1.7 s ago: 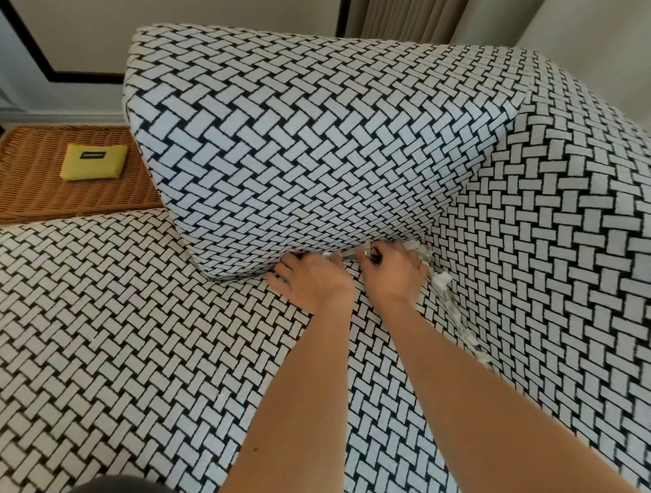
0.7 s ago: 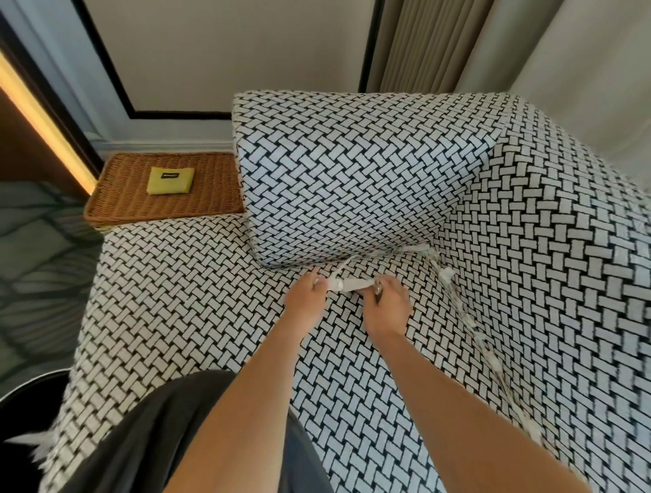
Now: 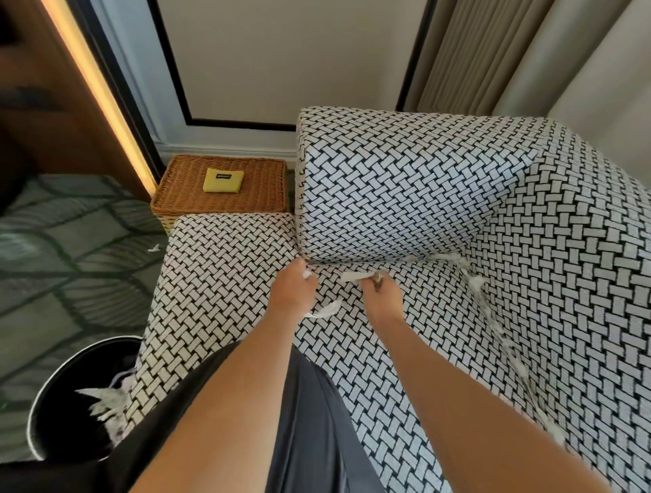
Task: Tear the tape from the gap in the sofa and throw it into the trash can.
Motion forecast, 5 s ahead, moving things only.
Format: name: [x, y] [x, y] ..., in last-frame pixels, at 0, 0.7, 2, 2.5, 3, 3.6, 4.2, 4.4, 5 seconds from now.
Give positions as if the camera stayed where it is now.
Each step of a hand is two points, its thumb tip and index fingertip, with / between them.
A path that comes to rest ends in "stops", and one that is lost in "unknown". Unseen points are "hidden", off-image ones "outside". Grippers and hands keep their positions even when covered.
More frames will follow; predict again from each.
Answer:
long white tape strip: [323, 309] [102, 365] hidden hidden hidden hidden hidden hidden hidden
short white tape strip: [358, 275] [127, 319] hidden hidden hidden hidden hidden hidden hidden
left hand: [312, 271]/[308, 265] [59, 309]/[62, 321] [77, 363]/[80, 377] [226, 278]/[229, 289] [339, 294]/[326, 279] [403, 281]/[381, 254] [410, 260]/[384, 267] [402, 258]/[387, 264] [400, 256]/[397, 263]
right hand: [364, 280]/[362, 288] [139, 315]/[142, 322] [105, 339]/[113, 332] [269, 285]/[267, 272] [396, 291]/[400, 270] [430, 271]/[452, 261] [417, 257]/[427, 258] [415, 257]/[422, 262] [414, 255]/[415, 257]

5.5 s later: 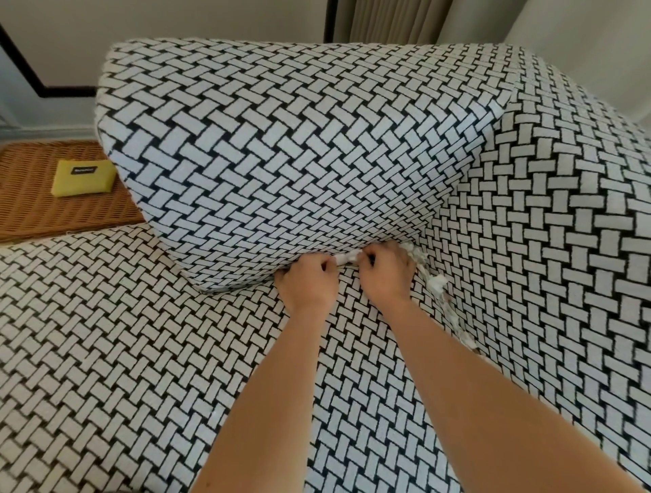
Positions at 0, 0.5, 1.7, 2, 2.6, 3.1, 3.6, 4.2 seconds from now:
small white tape scrap: [341, 259] [307, 293] outside outside hidden hidden hidden hidden
crumpled white tape scrap: [355, 256] [349, 279] outside outside hidden hidden hidden hidden
left hand: [330, 255]/[332, 261] [306, 281]/[313, 294] outside outside outside outside/[25, 413] [245, 343]/[229, 315] [352, 306]/[339, 268]
right hand: [362, 250]/[363, 250] [359, 276]/[351, 274] outside outside outside [101, 370]/[93, 333] [346, 319]/[358, 290] [401, 279]/[427, 258]

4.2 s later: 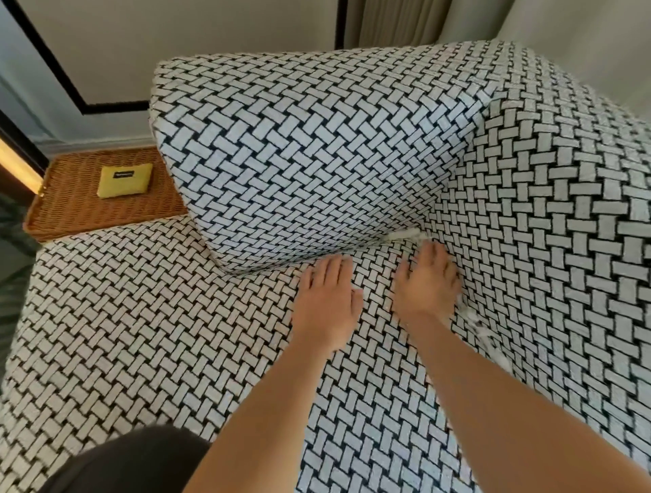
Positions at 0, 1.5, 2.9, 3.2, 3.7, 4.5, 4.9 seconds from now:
wide white tape piece: [402, 235] [402, 235] [370, 242] [360, 263] [260, 292] outside outside
small white tape wad: hidden [401, 237] [386, 240] [386, 258] [324, 279] outside outside
left hand: [360, 283]/[347, 250] [371, 243]/[359, 248] [358, 237]/[361, 245] [344, 259]/[347, 266] [233, 284]/[241, 290] outside outside
right hand: [405, 259]/[430, 240] [400, 237]/[403, 231] [387, 239]/[389, 230] [388, 260]/[392, 248] [314, 280]/[313, 271] outside outside

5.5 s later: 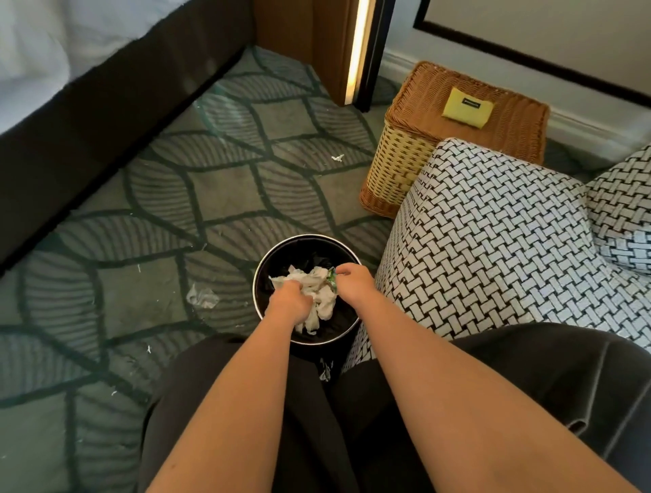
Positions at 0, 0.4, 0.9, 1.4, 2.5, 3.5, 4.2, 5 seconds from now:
left hand: [310, 295]/[300, 287] [337, 265]/[332, 280] [561, 262]/[534, 260] outside outside outside outside outside
right hand: [343, 277]/[334, 270] [379, 249]/[375, 241] [595, 286]/[578, 262] outside outside outside outside outside

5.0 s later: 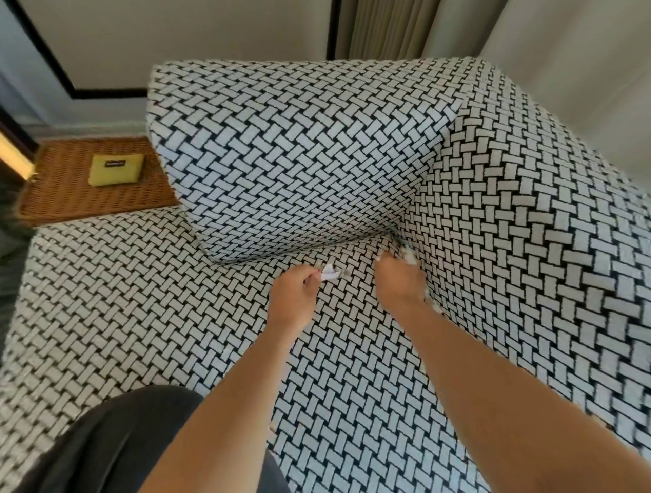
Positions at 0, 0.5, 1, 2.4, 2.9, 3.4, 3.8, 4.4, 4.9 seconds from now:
folded white tape scrap: [331, 272] [209, 308] outside hidden hidden hidden hidden hidden hidden
tiny tape scrap: [380, 256] [303, 315] [32, 381] hidden hidden hidden hidden hidden hidden
left hand: [318, 272]/[321, 265] [190, 306]/[199, 308] outside outside outside [196, 325]/[190, 338] [315, 342]/[307, 316] [374, 308]/[369, 270] [413, 266]/[407, 237]
right hand: [389, 274]/[389, 263] [299, 298]/[305, 320] [30, 358]/[37, 377] outside [39, 360]/[40, 344] [265, 322]/[262, 302] [377, 320]/[381, 294] [412, 300]/[434, 286] [417, 291]/[423, 288]

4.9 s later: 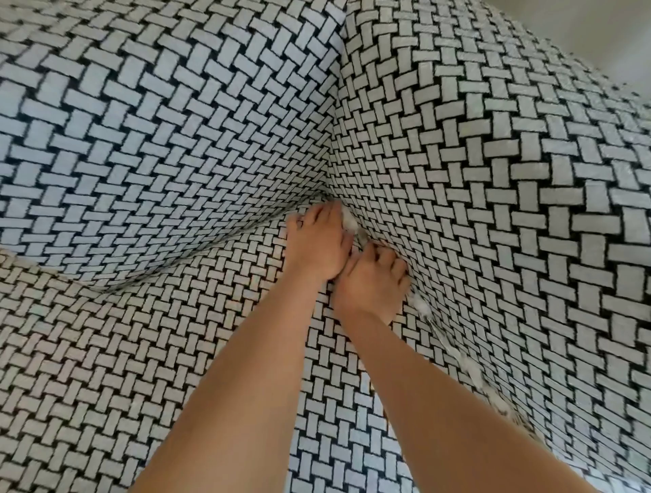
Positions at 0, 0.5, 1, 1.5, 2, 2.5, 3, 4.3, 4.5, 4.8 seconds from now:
twisted white tape piece: [350, 221] [347, 217] [349, 219] [350, 228] [309, 239] [283, 300] [82, 329] outside outside hidden
translucent white tape piece: hidden hidden hidden [360, 250] [355, 243] [339, 263] [145, 333] outside outside hidden
left hand: [350, 226]/[337, 193] [351, 216]/[337, 205] [341, 211]/[339, 208] [340, 217]/[346, 210] [303, 241]/[294, 230] [276, 304]/[267, 290] [60, 340]/[60, 321] outside outside outside
right hand: [361, 254]/[369, 247] [358, 251]/[364, 243] [356, 247]/[364, 246] [356, 246]/[357, 248] [356, 246]/[355, 249] [330, 276]/[329, 285] [140, 304]/[148, 324] outside outside outside

